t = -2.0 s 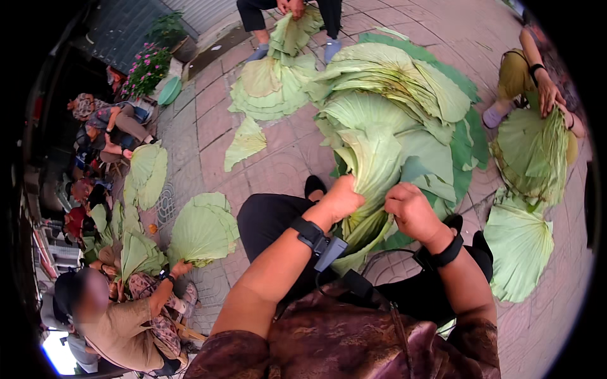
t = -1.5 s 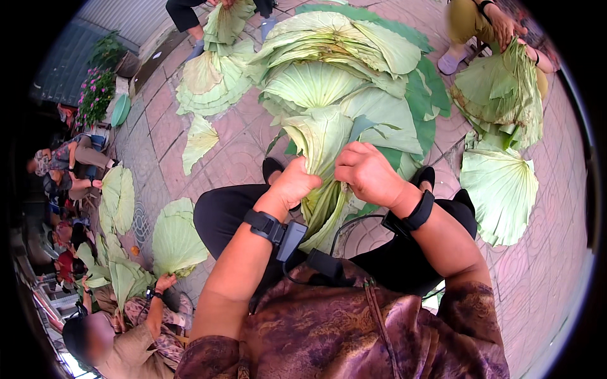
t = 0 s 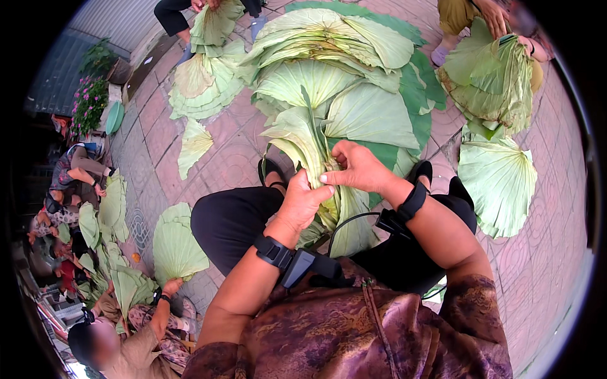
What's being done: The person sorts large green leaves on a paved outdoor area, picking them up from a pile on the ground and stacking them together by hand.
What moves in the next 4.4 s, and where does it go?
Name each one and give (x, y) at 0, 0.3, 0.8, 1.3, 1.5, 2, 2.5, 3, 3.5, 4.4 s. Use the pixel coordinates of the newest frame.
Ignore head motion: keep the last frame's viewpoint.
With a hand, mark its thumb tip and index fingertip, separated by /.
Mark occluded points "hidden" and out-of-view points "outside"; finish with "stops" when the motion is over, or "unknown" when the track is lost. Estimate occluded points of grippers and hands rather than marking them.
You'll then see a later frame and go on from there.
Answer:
bundle of folded lotus leaves: (315, 161) (313, 171) (311, 181) (305, 173) (305, 172) (251, 127) (328, 117) (334, 144) (306, 155) (276, 154)
left hand: (331, 189)/(332, 168) (324, 189)/(324, 168) (316, 183)/(315, 167) (303, 177)/(298, 165) (291, 174)/(286, 162) (193, 152)/(190, 145) (318, 154)/(314, 139) (300, 145)/(299, 140) (307, 146)/(313, 147) (295, 176)/(309, 174)
right hand: (323, 181)/(337, 159) (340, 170)/(342, 158) (324, 179)/(322, 163) (336, 162)/(335, 153) (340, 159)/(341, 154) (341, 172)/(340, 166) (314, 198)/(309, 190) (323, 176)/(318, 163) (337, 174)/(335, 168) (300, 196)/(297, 184)

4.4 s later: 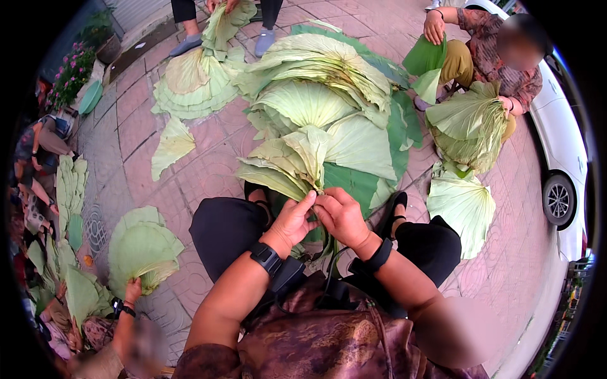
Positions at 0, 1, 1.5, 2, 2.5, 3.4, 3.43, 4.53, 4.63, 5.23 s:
bundle of folded lotus leaves: (296, 166) (313, 196) (314, 189) (304, 183) (303, 182) (231, 111) (224, 113) (217, 127) (223, 125) (252, 122)
left hand: (311, 191)/(319, 190) (290, 196)/(309, 190) (295, 195)/(307, 196) (295, 189)/(309, 185) (302, 195)/(308, 187) (257, 113)/(247, 104) (257, 114)/(247, 104) (221, 120)/(208, 111) (221, 121)/(209, 113) (234, 128)/(222, 119)
right hand: (317, 210)/(318, 198) (308, 227)/(307, 206) (309, 223)/(308, 202) (313, 217)/(322, 194) (308, 228)/(308, 206) (391, 269)/(386, 271) (391, 267)/(387, 270) (365, 169)/(364, 161) (339, 158)/(339, 152) (339, 183)/(336, 176)

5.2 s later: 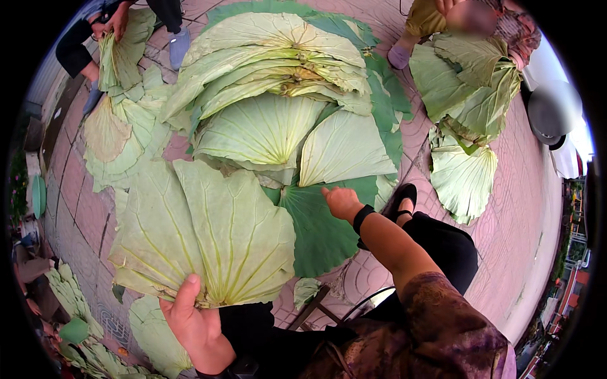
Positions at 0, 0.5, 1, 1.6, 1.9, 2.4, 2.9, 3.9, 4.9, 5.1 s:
bundle of folded lotus leaves: (204, 237) (223, 253) (247, 236) (256, 231) (255, 239) (263, 237) (346, 250) (395, 259) (448, 183) (457, 181)
left hand: (190, 278)/(164, 251) (184, 285)/(171, 260) (179, 246)/(183, 234) (187, 230)/(193, 222) (188, 232)/(196, 226) (219, 240)/(217, 227) (347, 282)/(348, 261) (365, 372)/(368, 347) (373, 287)/(367, 271) (341, 266)/(337, 251)
right hand: (334, 203)/(328, 194) (389, 229)/(385, 211) (420, 362)/(422, 355) (396, 365)/(390, 365) outside (436, 347)/(432, 341) (345, 324)/(350, 267) (422, 240)/(420, 220) (465, 179)/(468, 160) (467, 175)/(470, 157)

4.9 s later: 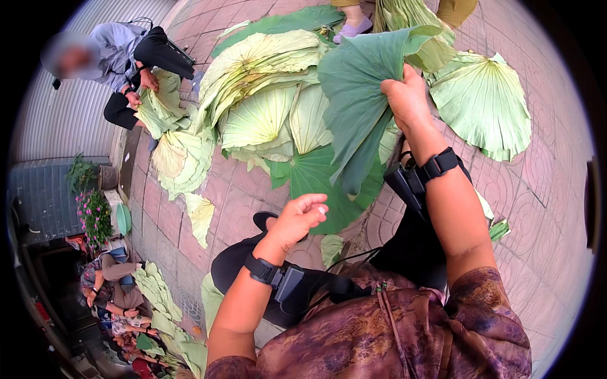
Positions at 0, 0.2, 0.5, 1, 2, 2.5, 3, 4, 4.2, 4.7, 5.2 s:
bundle of folded lotus leaves: (365, 95) (378, 89) (356, 109) (365, 96) (365, 96) (366, 99) (339, 127) (336, 145) (331, 143) (335, 148) (337, 131)
pale folded lotus leaf: (311, 118) (311, 118) (311, 118) (311, 118) (311, 104) (278, 87) (304, 149) (316, 115) (303, 108) (304, 118) (315, 122)
left hand: (323, 208)/(326, 198) (295, 193)/(298, 185) (307, 182)/(308, 172) (293, 167)/(289, 162) (314, 153)/(308, 150) (262, 143)/(259, 143) (290, 145)/(289, 129) (316, 148)/(328, 132) (297, 132)/(330, 131) (319, 159)/(321, 142) (365, 205)/(352, 179)
right hand: (380, 82)/(379, 65) (382, 78)/(382, 61) (378, 85)/(375, 69) (391, 90)/(385, 65) (397, 106)/(392, 78) (389, 99)/(382, 74) (345, 128)/(341, 110) (329, 148)/(328, 136) (329, 141)/(324, 131) (337, 134)/(332, 121) (356, 112)/(355, 100)

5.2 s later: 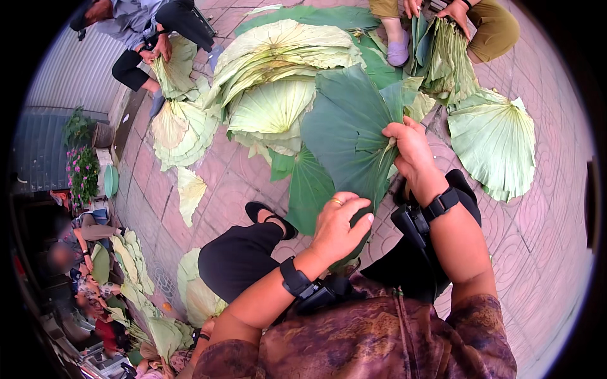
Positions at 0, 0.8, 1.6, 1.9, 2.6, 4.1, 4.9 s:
bundle of folded lotus leaves: (358, 142) (347, 168) (419, 118) (395, 136) (409, 131) (341, 152) (340, 152)
pale folded lotus leaf: (346, 131) (325, 145) hidden hidden hidden hidden hidden
dark green lotus leaf: (322, 205) (322, 205) (322, 205) (327, 168) (327, 160) (316, 161) hidden
left hand: (372, 223)/(365, 194) (371, 171)/(367, 146) (301, 188)/(292, 183) (304, 179)/(290, 174) (293, 174)/(291, 170) (332, 161)/(322, 157) (361, 182)/(334, 148)
right hand: (383, 128)/(384, 115) (363, 134)/(365, 131) (453, 114)/(454, 101) (447, 122)/(445, 114) (448, 116)/(446, 108) (346, 164)/(349, 151) (345, 165)/(347, 148)

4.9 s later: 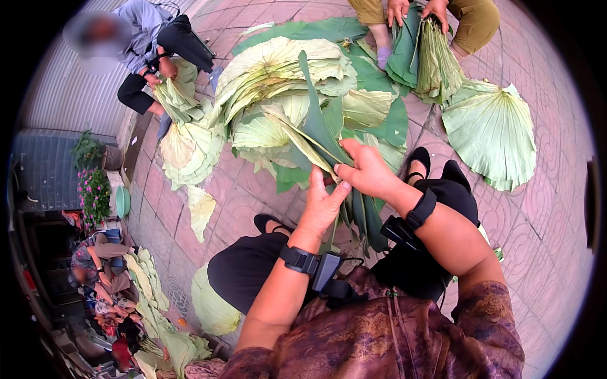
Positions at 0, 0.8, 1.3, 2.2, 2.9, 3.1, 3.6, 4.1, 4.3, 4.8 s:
bundle of folded lotus leaves: (332, 156) (326, 168) (290, 185) (281, 206) (285, 215) (289, 214) (289, 220) stops
left hand: (352, 183)/(327, 154) (336, 192)/(327, 168) (303, 204)/(311, 193) (288, 226)/(294, 206) (293, 222)/(298, 205) (296, 225)/(300, 206) (291, 217)/(298, 203) stops
right hand: (337, 168)/(338, 153) (332, 173)/(334, 162) (310, 218)/(310, 191) (299, 244)/(299, 208) (303, 245)/(302, 210) (304, 248)/(300, 207) (305, 245)/(301, 201) (312, 235)/(311, 207) (314, 227)/(308, 205) (306, 240)/(303, 217)

